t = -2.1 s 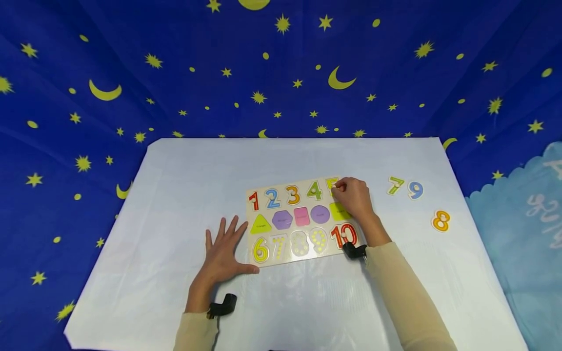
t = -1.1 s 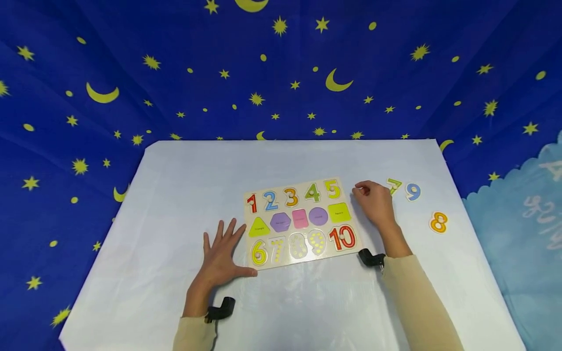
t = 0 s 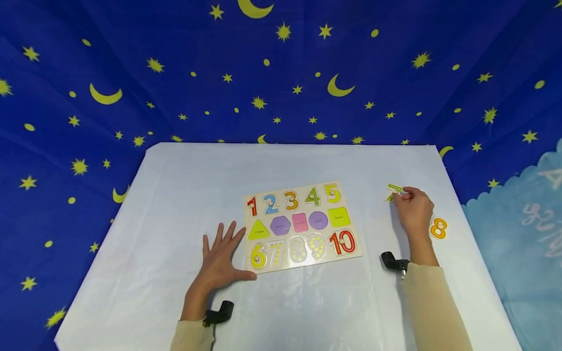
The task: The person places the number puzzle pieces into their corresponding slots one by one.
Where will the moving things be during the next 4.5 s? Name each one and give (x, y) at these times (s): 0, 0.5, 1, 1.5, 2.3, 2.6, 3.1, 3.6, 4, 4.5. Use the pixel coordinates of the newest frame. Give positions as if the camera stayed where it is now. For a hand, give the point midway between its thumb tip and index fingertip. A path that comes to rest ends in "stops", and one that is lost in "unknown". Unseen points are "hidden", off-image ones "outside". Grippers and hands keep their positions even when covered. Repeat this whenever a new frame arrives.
green number 7 puzzle piece: (394, 192) (394, 192) (393, 192) (394, 193) (382, 194) (375, 195) (368, 199) (361, 202) (354, 204) (349, 205)
right hand: (399, 191) (398, 195) (395, 192) (396, 192) (385, 192) (379, 195) (370, 199) (363, 203) (357, 204) (351, 205)

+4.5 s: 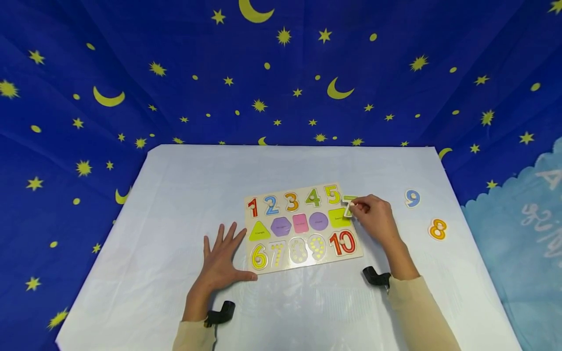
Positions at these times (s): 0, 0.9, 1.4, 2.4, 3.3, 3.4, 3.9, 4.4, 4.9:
green number 7 puzzle piece: (349, 206) (332, 215) (317, 219) (287, 239) (277, 253) stops
right hand: (351, 205) (331, 214) (317, 219) (287, 241) (276, 254) (276, 254) (279, 253) (278, 250) (329, 225)

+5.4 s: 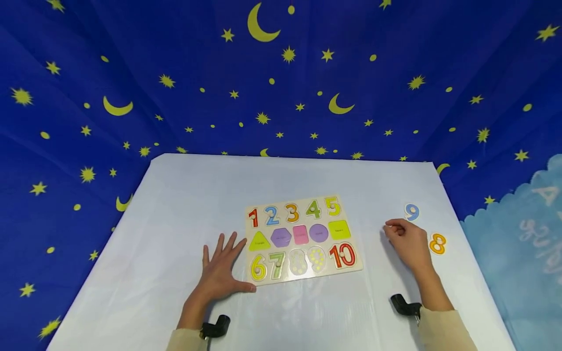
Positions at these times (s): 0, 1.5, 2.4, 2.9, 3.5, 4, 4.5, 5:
blue number 9 puzzle piece: (412, 212) (411, 209) (406, 211) (399, 214) (387, 216) (378, 220) (368, 226) (350, 236)
right hand: (384, 226) (411, 210) (409, 209) (402, 212) (389, 214) (381, 218) (369, 225) (350, 236)

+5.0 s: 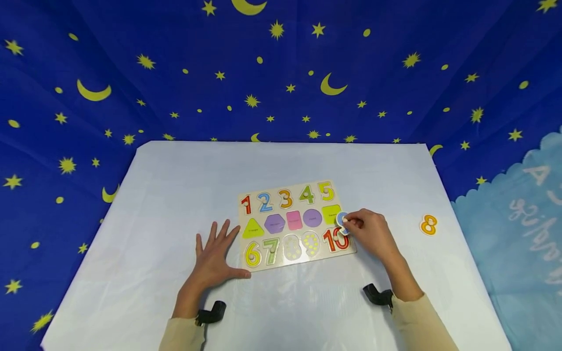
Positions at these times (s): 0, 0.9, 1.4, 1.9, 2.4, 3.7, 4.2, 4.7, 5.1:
blue number 9 puzzle piece: (343, 222) (315, 236) (310, 242) stops
orange number 8 puzzle piece: (429, 224) (429, 224) (429, 224) (429, 224) (429, 224) (429, 225) (429, 226) (414, 226) (406, 225)
right hand: (343, 222) (315, 237) (310, 241) (309, 243) (320, 234) (432, 225) (431, 228) (418, 224) (409, 224)

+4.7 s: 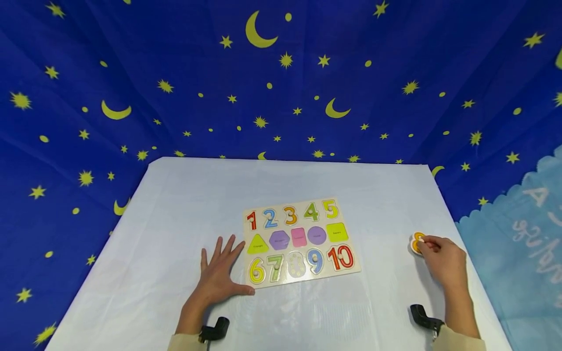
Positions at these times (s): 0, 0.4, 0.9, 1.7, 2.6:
orange number 8 puzzle piece: (418, 243) (409, 242) (395, 242) (374, 244) (336, 248)
right hand: (421, 242) (413, 241) (398, 241) (376, 244) (336, 249)

